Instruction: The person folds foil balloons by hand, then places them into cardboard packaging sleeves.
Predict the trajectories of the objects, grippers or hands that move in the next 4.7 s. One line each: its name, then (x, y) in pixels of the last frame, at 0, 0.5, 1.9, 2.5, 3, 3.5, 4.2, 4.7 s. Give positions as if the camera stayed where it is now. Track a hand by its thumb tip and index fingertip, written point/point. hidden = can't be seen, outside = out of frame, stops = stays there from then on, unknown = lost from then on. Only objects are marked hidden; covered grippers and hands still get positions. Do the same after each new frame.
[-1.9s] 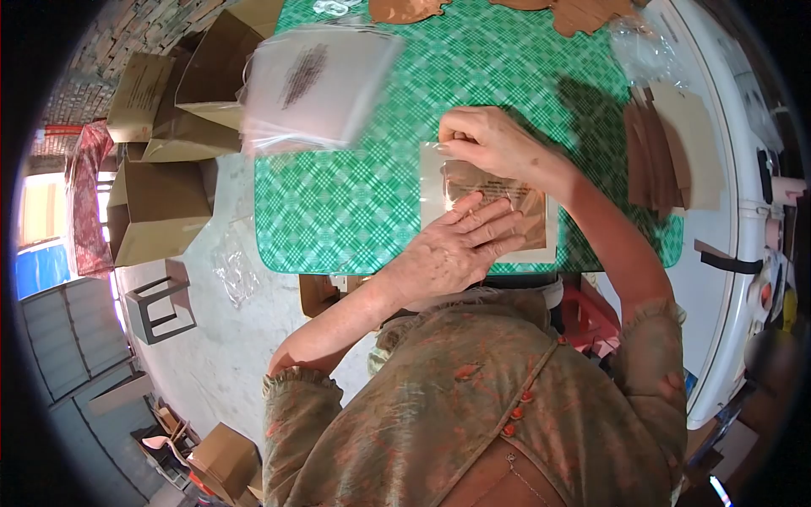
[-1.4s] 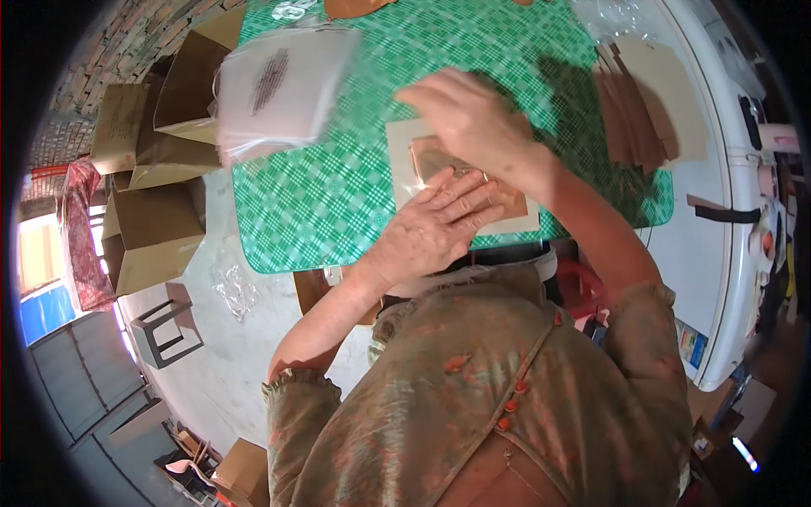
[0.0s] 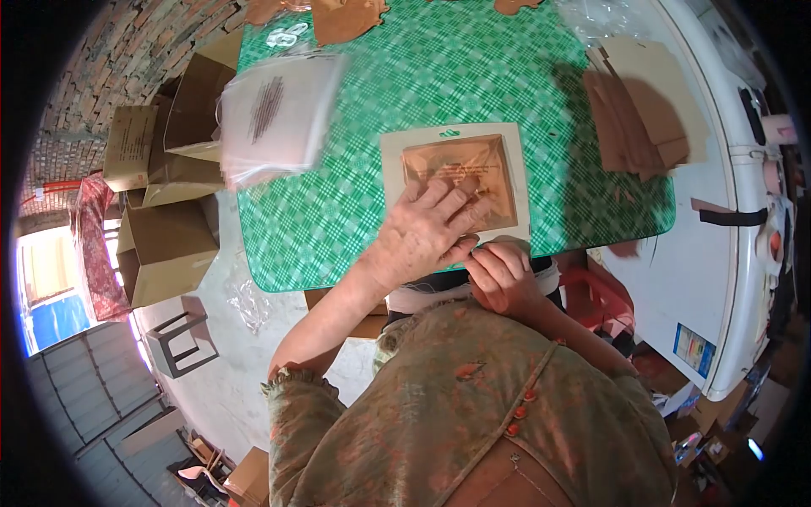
copper balloon packet with cream card: (456, 185) (457, 180) (456, 176) stops
left hand: (468, 241)/(490, 199) (473, 242)/(491, 202) (449, 229)/(471, 195) (449, 227)/(477, 195) (453, 227)/(472, 193) (462, 186)/(478, 151) (466, 194)/(478, 152) (467, 194)/(477, 152)
right hand: (473, 275)/(466, 259) (468, 275)/(459, 258) (468, 281)/(469, 244) (441, 285)/(454, 230) (434, 280)/(448, 231) (446, 282)/(451, 228) (546, 260)/(536, 241) (534, 237)/(535, 233)

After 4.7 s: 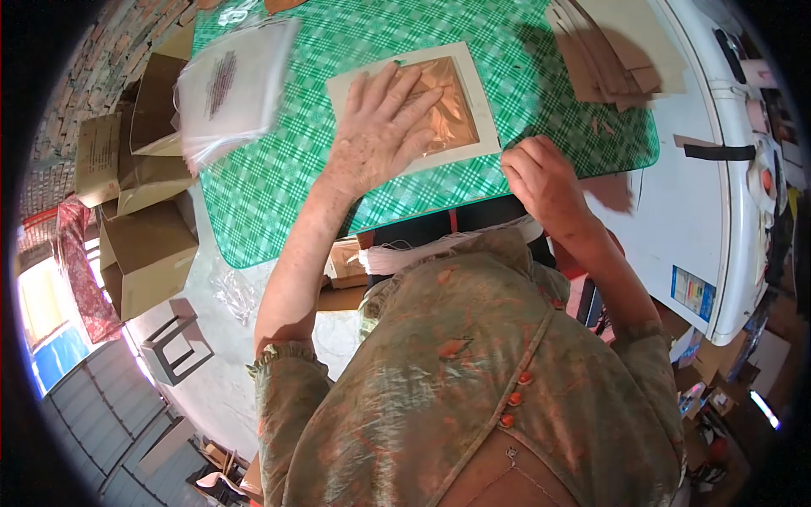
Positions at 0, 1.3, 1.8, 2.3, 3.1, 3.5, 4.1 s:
copper balloon packet with cream card: (416, 109) (418, 114) (417, 122) (417, 129) (418, 139) (412, 139) (410, 137)
thin clear adhesive backing strip: (503, 152) (462, 222) (438, 266) (406, 323) hidden hidden hidden
left hand: (431, 132)/(437, 88) (432, 135)/(439, 91) (432, 142)/(439, 99) (434, 149)/(442, 104) (388, 229)/(386, 202) (379, 203)/(373, 202) (373, 195)/(363, 165)
right hand: (509, 170)/(509, 166) (496, 250)/(499, 247) (462, 239)/(452, 193) (467, 322)/(470, 319) (505, 200)/(499, 189) (495, 173)/(502, 173) (498, 162)/(495, 143)

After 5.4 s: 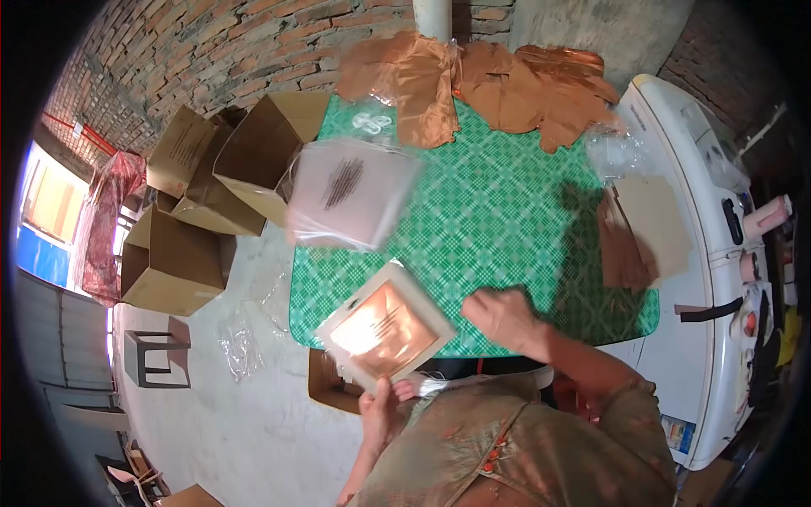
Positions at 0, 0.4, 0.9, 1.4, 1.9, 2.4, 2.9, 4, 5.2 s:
copper balloon packet with cream card: (384, 328) (327, 382) hidden hidden hidden hidden hidden hidden hidden
copper foil letter A balloon: hidden (508, 89) (506, 87) (503, 91) (509, 97) (515, 158) (488, 227) (482, 223) (482, 223)
stack of copper foil balloons: (551, 95) (551, 95) (551, 95) (551, 95) (551, 95) (551, 95) (551, 95) (551, 95) (528, 88)
left hand: (382, 378)/(396, 380) (332, 396)/(339, 397) (331, 390)/(339, 397) (234, 256)/(236, 251) (486, 102)/(489, 70) (457, 162)/(482, 143) (399, 265)/(422, 241) (238, 311)/(226, 305) (460, 252)/(464, 215)
right hand: (474, 311)/(475, 308) (494, 139)/(504, 118) (491, 122)/(491, 120) (501, 97)/(505, 105) (504, 81)/(508, 81) (501, 246)/(500, 235) (493, 329)/(499, 326) (470, 170)/(480, 134) (488, 74)/(493, 73)

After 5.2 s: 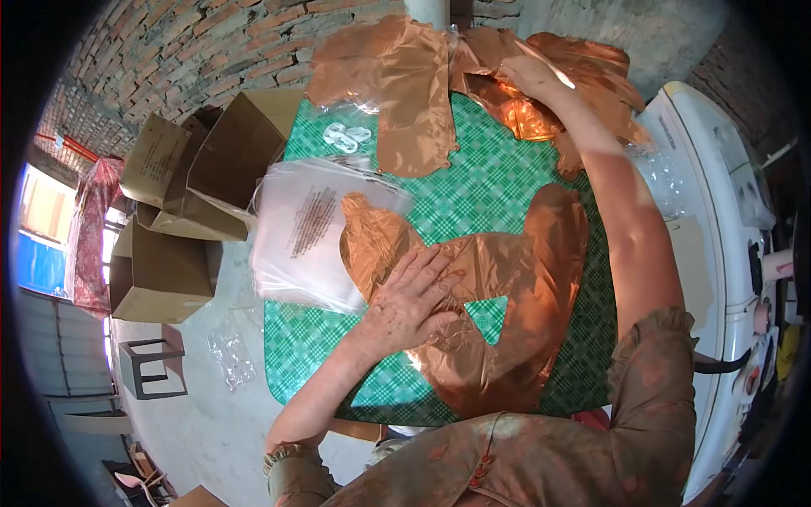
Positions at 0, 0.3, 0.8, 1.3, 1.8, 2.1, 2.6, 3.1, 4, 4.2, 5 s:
copper foil letter A balloon: (482, 269) (482, 269) (482, 269) (482, 269) (482, 269) (482, 269) (482, 269) (482, 269) (482, 286) (480, 285) (474, 288)
stack of copper foil balloons: (545, 91) (540, 90) (543, 80) (541, 74) (538, 75) (539, 75) (543, 85) (539, 81) (546, 91) stops
right hand: (495, 72)/(501, 70) (481, 107)/(491, 87) (499, 68)/(495, 59) (504, 58)/(497, 46) (507, 58)/(503, 50) (500, 65)/(503, 56) (478, 90)/(484, 74) (470, 111)/(485, 84) (511, 337)/(538, 295) (515, 323)/(541, 283) (442, 147)/(442, 141)

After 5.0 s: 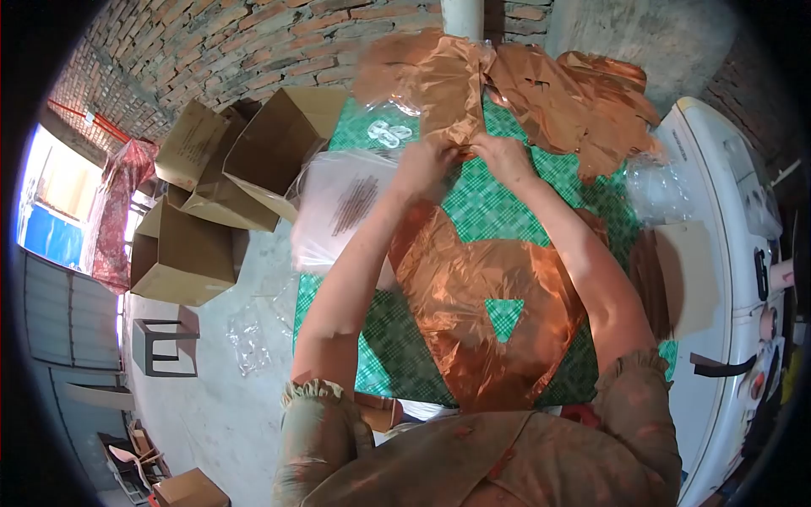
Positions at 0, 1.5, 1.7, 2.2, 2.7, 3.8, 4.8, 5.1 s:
copper foil letter balloon: (449, 89) (447, 83) (446, 81) (445, 81) (446, 80) (311, 30) (202, 223) (214, 235)
copper foil letter balloon: hidden hidden hidden hidden hidden (403, 106) (402, 130) (387, 98)
left hand: (454, 157)/(451, 147) (451, 132)/(446, 137) (445, 125)/(444, 134) (451, 133)/(448, 140) (445, 125)/(445, 132) unknown
right hand: (475, 148)/(475, 143) (471, 137)/(474, 135) (466, 133)/(471, 130) (467, 126)/(469, 123) (453, 161)/(454, 149) (440, 152)/(445, 130) (419, 112)/(441, 105) (416, 71)/(420, 68)

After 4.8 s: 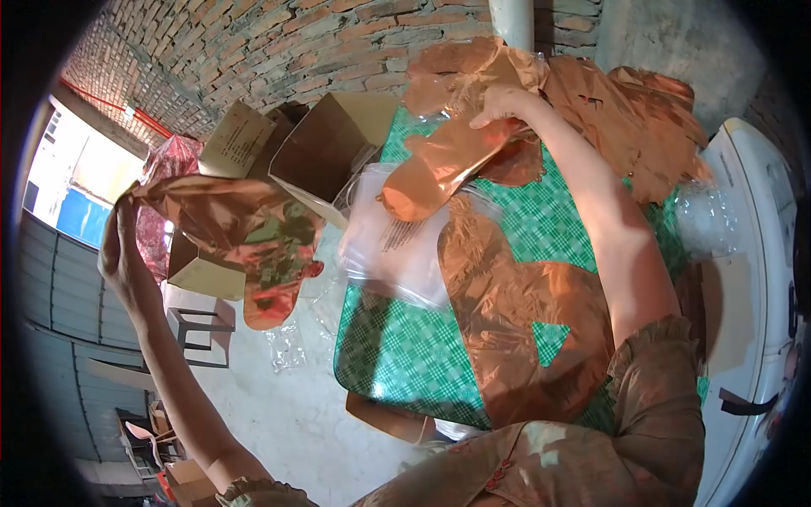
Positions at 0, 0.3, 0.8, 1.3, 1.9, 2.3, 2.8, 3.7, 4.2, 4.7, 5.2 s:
copper foil letter balloon: (247, 231) (260, 242) (249, 237) (209, 274) outside outside outside (541, 303) (583, 357) (558, 355) (558, 353)
copper foil letter balloon: (456, 146) (441, 111) (473, 68) (430, 114) hidden hidden hidden hidden hidden hidden hidden
left hand: (121, 209)/(124, 194) (139, 239)/(142, 226) (166, 218)/(168, 204) (128, 196)/(141, 167) outside unknown
right hand: (474, 128)/(496, 120) (470, 84)/(474, 80) (510, 50)/(530, 43) (261, 251)/(276, 177) outside/(654, 503) unknown

